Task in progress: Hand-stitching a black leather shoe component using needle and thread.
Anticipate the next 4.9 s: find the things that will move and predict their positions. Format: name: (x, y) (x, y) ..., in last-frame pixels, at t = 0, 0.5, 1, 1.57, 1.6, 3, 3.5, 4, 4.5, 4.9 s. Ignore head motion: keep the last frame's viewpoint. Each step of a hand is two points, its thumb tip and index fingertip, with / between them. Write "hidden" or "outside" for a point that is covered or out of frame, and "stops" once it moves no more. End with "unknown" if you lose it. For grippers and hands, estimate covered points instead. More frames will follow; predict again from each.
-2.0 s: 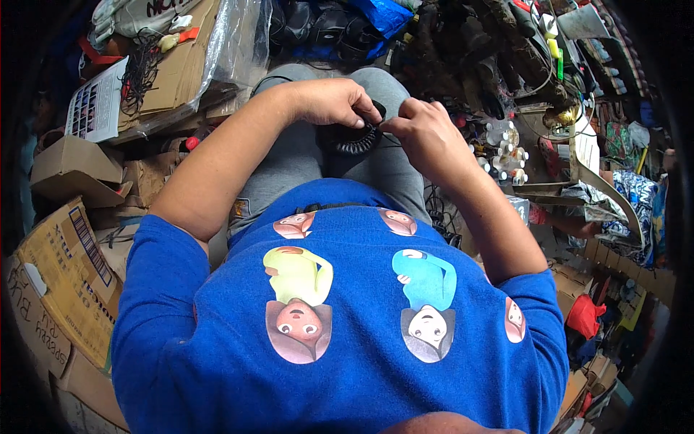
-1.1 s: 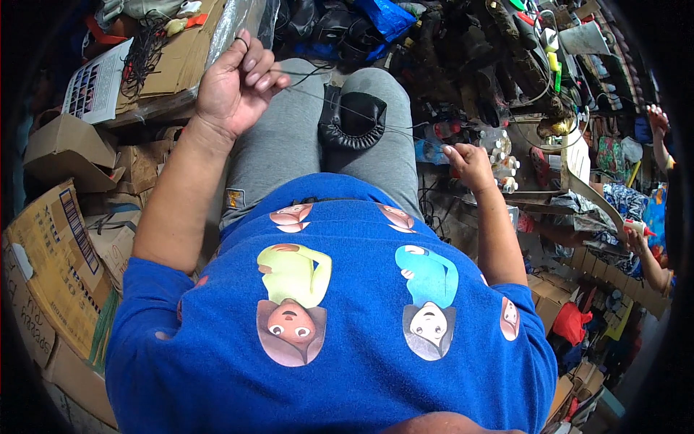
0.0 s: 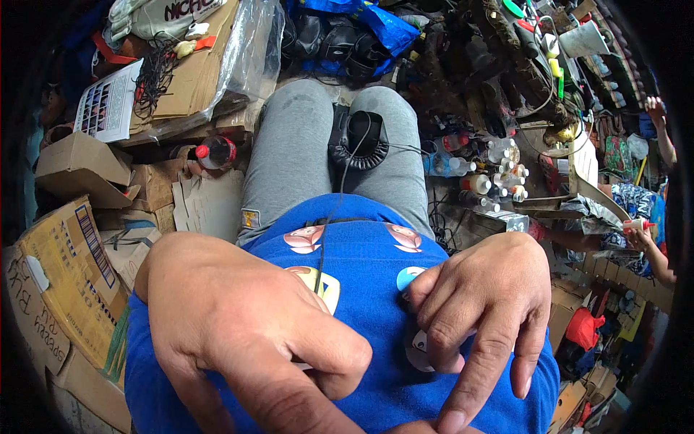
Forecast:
metal sewing needle: hidden hidden hidden hidden hidden (409, 127) (423, 131) (398, 137) (393, 141) (396, 135)
black stitching thread: (338, 201) (337, 195) (396, 148) hidden hidden (297, 138) (402, 150) (403, 151) (375, 137) (370, 137)
left hand: outside outside (284, 283)/(339, 251) (353, 176)/(358, 155) (352, 176)/(359, 155) (193, 114)/(191, 110) (390, 132)/(388, 122) (383, 128)/(393, 126) (386, 130)/(394, 128) (386, 134)/(397, 131)
right hand: (534, 394)/(459, 425) (541, 398)/(479, 429) (478, 229)/(432, 193) (375, 147)/(383, 139) (375, 147)/(383, 138) (391, 135)/(399, 127) (427, 149)/(432, 160) (412, 146)/(405, 136) (407, 149)/(402, 140) (410, 142)/(404, 139)

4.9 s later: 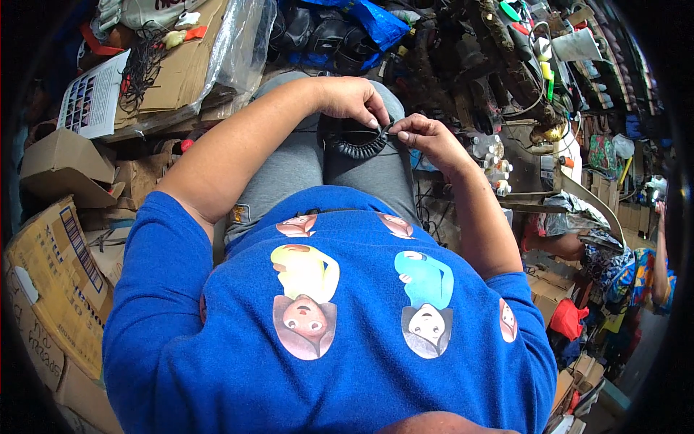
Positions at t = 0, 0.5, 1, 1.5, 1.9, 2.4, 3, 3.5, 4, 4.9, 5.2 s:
black leather shoe upper: (356, 135) (355, 131) (359, 129) (360, 128) (361, 131) (360, 132) (363, 127) (363, 126) (370, 134) (356, 130) (356, 130)
metal sewing needle: (384, 130) (377, 134) (368, 131) (366, 131) (371, 131) (373, 133) (365, 132) (392, 130) (423, 115) hidden hidden
black stitching thread: (358, 132) (356, 129) (263, 98) (264, 95) (266, 97) (265, 97) (273, 98) (376, 140) (400, 127) (400, 124) (314, 121)
left hand: (375, 130)/(385, 127) (352, 111)/(368, 106) (344, 128)/(356, 124) (338, 131)/(350, 127) (349, 127)/(362, 124) (351, 129)/(361, 128) (354, 134)/(356, 126) (346, 129)/(348, 124) (360, 132)/(365, 131) (369, 109)/(367, 117) (264, 127)/(259, 119)
right hand: (398, 138)/(392, 134) (388, 142)/(385, 132) (405, 150)/(383, 134) (402, 148)/(384, 133) (401, 148)/(383, 133) (394, 143)/(380, 132) (377, 140)/(374, 130) (389, 141)/(391, 137) (419, 121)/(422, 115) (442, 82)/(427, 85) (427, 162)/(433, 156)

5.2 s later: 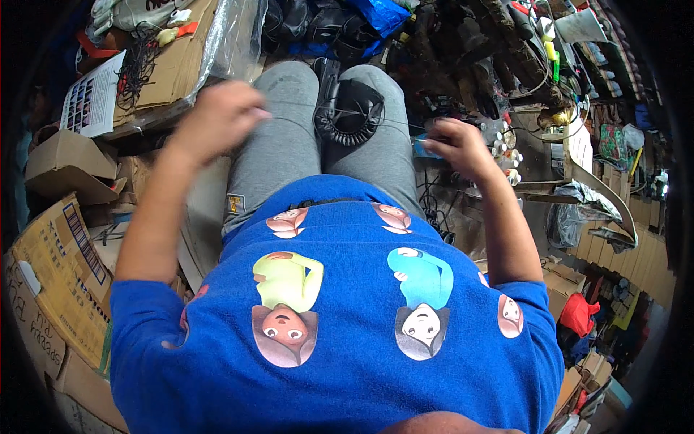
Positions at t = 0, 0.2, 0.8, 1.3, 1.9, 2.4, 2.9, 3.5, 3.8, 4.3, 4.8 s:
black leather shoe upper: (350, 112) (350, 112) (351, 121) (351, 124) (348, 111) (348, 111) (348, 111) (342, 107) (336, 102) (356, 93) (363, 95)
black stitching thread: (309, 107) (299, 101) (394, 130) (385, 132) (390, 117) (317, 98) (293, 161) stops
left hand: (257, 115)/(252, 107) (113, 101)/(109, 100) (367, 117)/(370, 106) (362, 122)/(376, 116) (313, 130)/(321, 109) (234, 35)/(236, 68) (186, 80)/(189, 50) (315, 127)/(328, 110) (313, 129)/(318, 105) (328, 122)/(330, 103) (337, 129)/(347, 114)
right hand: (430, 147)/(436, 141) (503, 179)/(509, 174) (395, 119)/(391, 112) (394, 132)/(384, 123) (448, 119)/(441, 126) (446, 154)/(454, 159) (447, 94)/(448, 75) (353, 115)/(366, 108) (350, 111)/(374, 112) (389, 108)/(394, 114) (384, 97)/(394, 103)

